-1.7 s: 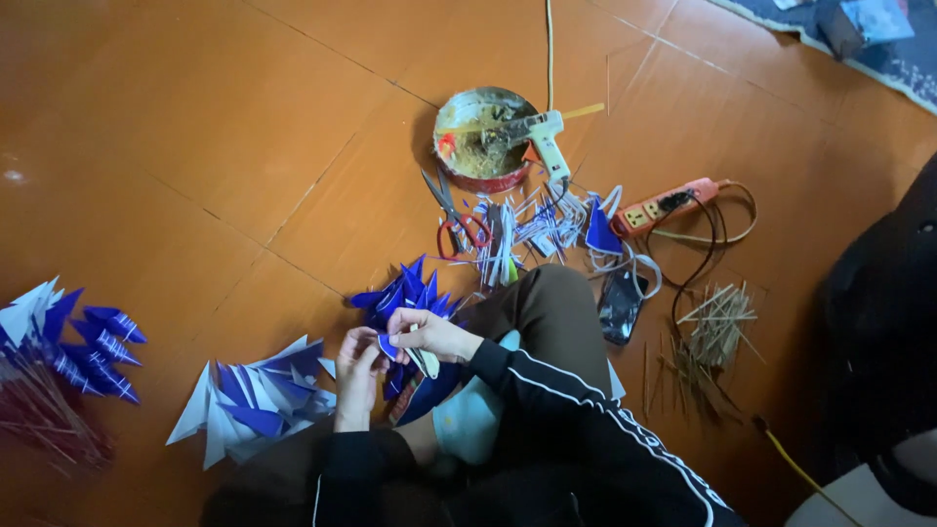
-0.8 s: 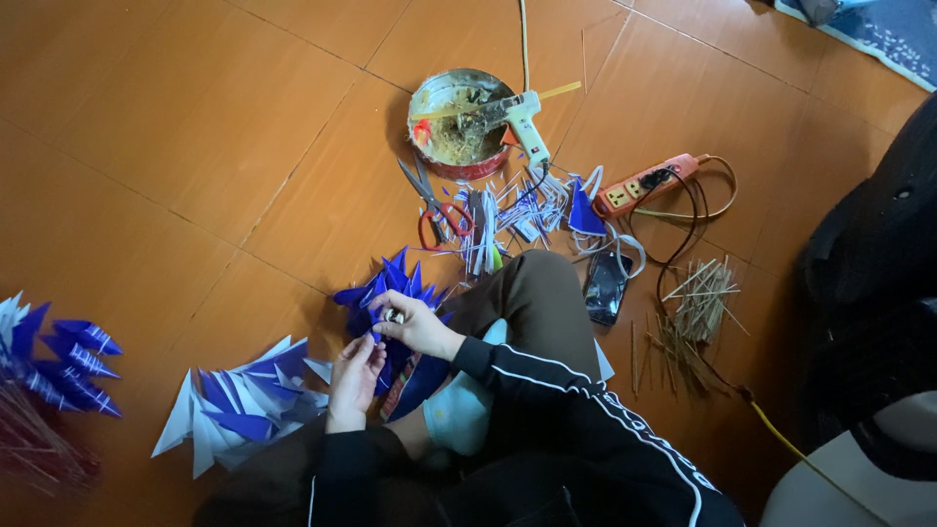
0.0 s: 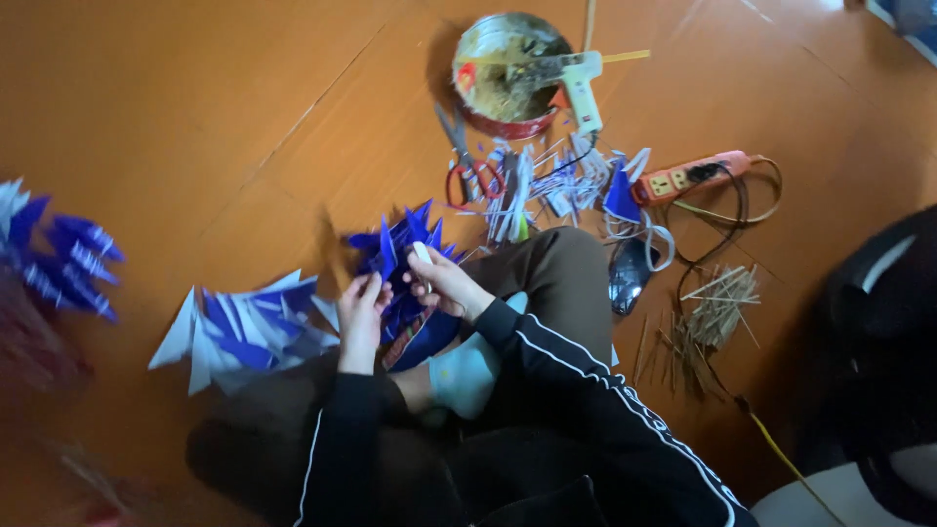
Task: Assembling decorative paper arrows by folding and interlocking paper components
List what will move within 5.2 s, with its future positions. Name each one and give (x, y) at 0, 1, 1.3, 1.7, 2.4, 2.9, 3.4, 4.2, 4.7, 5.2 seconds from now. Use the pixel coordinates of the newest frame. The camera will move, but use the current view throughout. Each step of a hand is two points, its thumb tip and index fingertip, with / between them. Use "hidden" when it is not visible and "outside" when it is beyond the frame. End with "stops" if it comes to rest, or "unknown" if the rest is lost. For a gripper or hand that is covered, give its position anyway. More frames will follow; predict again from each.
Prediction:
small white stapler: (422, 258) (406, 289) (414, 284) (425, 258) (415, 288) (428, 308) (425, 303) (426, 310) (413, 296) (424, 274)
blue paper piece: (387, 252) (405, 275) (418, 265) (409, 278) hidden hidden hidden hidden hidden hidden
blue paper piece: hidden hidden hidden hidden (390, 287) (378, 281) (391, 274) (389, 298) (394, 306) (401, 284)
left hand: (377, 274)/(377, 277) (388, 286)/(394, 284) (409, 295)/(401, 273) (406, 295)/(399, 283) (380, 287)/(380, 285) (381, 288)/(374, 290) (382, 289)/(383, 298) (387, 287)/(385, 276) (388, 294)/(392, 269) (396, 285)/(400, 289)
right hand: (410, 253)/(411, 251) (405, 304)/(408, 287) (406, 292)/(414, 282) (415, 256)/(422, 254) (391, 301)/(398, 287) (394, 276)/(394, 267) (403, 267)/(407, 265) (394, 297)/(392, 288) (397, 310)/(396, 306) (396, 286)/(395, 261)

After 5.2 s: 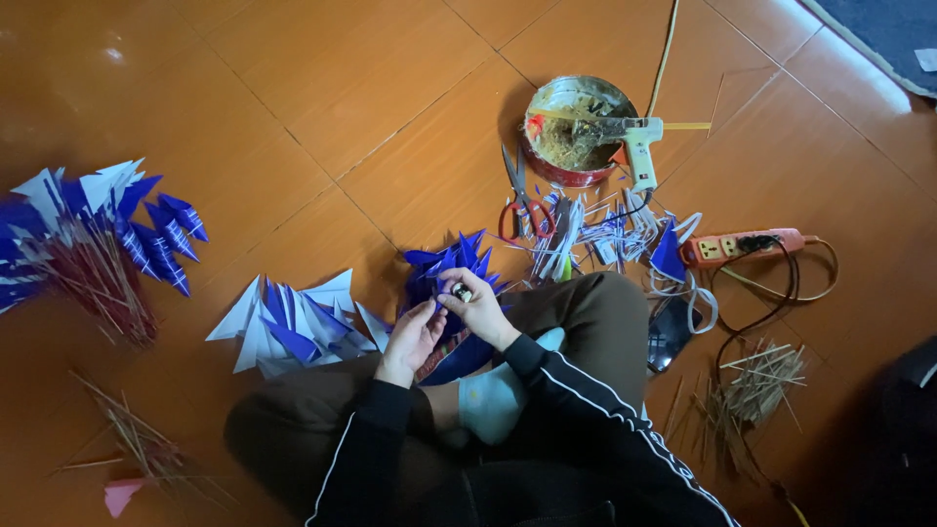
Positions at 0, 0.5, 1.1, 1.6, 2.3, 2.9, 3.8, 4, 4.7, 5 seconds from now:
small white stapler: (461, 291) (446, 278) (437, 301) (448, 292) (467, 260) (452, 278) (453, 285) (455, 290) (463, 309) (464, 306)
blue paper piece: (438, 299) (419, 272) (449, 288) (436, 302) hidden hidden hidden hidden hidden hidden
blue paper piece: hidden hidden hidden hidden hidden (309, 255) (413, 271) (427, 292) (416, 289) (376, 274)
left hand: (432, 300)/(434, 304) (409, 285)/(412, 288) (425, 307)/(435, 289) (436, 311)/(433, 300) (247, 291)/(241, 289) (311, 273)/(305, 274) (401, 284)/(407, 269) (430, 309)/(425, 277) (415, 291)/(416, 310) (376, 284)/(381, 299)
right hand: (434, 299)/(436, 275) (446, 274)/(444, 258) (429, 308)/(433, 302) (440, 288)/(448, 283) (469, 253)/(461, 257) (432, 283)/(441, 278) (443, 287)/(430, 250) (430, 295)/(428, 269) (439, 281)/(438, 266) (450, 267)/(450, 268)

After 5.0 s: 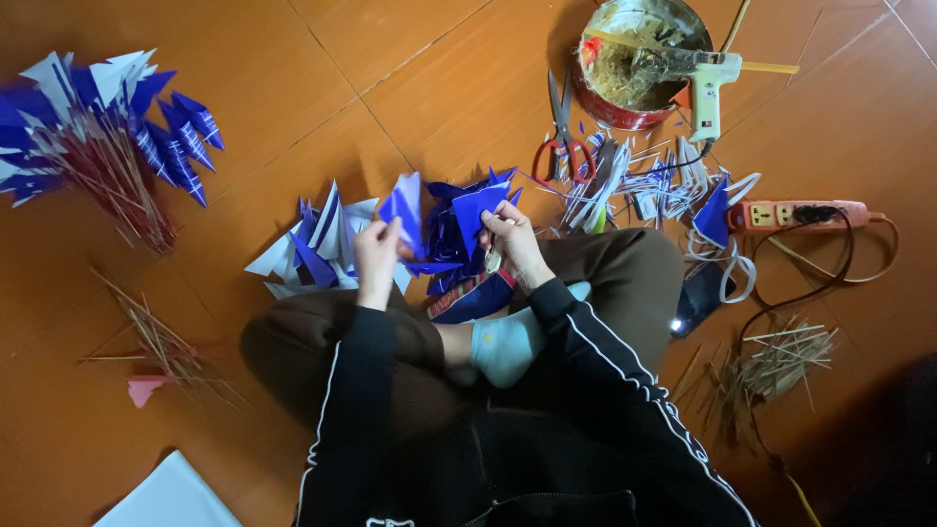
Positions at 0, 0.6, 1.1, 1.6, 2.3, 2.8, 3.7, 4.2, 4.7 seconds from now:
small white stapler: (493, 256) (490, 266) (485, 273) (491, 271) (491, 236) (479, 238) (488, 220) (501, 213) (486, 269)
blue paper piece: (474, 212) (463, 221) (466, 242) (458, 256) (467, 238) (455, 216) hidden hidden hidden
blue paper piece: (403, 209) (397, 228) (397, 228) (397, 228) (397, 228) (397, 228) (397, 228) (408, 218) (456, 237)
left hand: (402, 221)/(405, 238) (451, 235)/(446, 224) (451, 239)/(449, 228) (455, 240)/(453, 231) (460, 238)/(463, 243) (441, 231)/(444, 235) (440, 226)/(445, 222) (425, 225)/(406, 227) (456, 240)/(446, 232)
right hand: (483, 212)/(483, 213) (462, 240)/(463, 236) (457, 249)/(459, 242) (463, 259)/(463, 250) (466, 239)/(473, 214) (486, 218)/(476, 208) (477, 216)/(485, 214) (484, 209)/(482, 200) (465, 229)/(468, 227)

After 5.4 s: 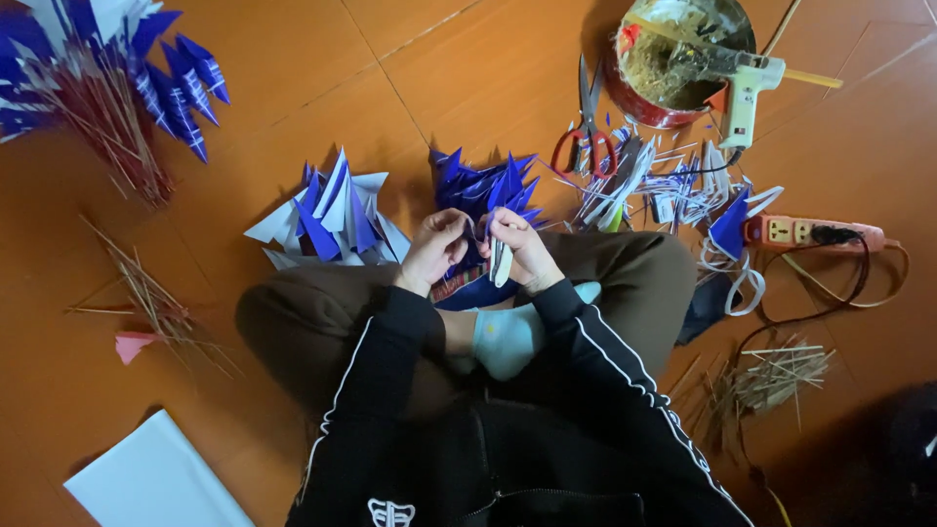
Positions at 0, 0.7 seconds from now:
small white stapler: (501, 261) (495, 242)
right hand: (489, 221)/(489, 221) (469, 244)/(473, 239)

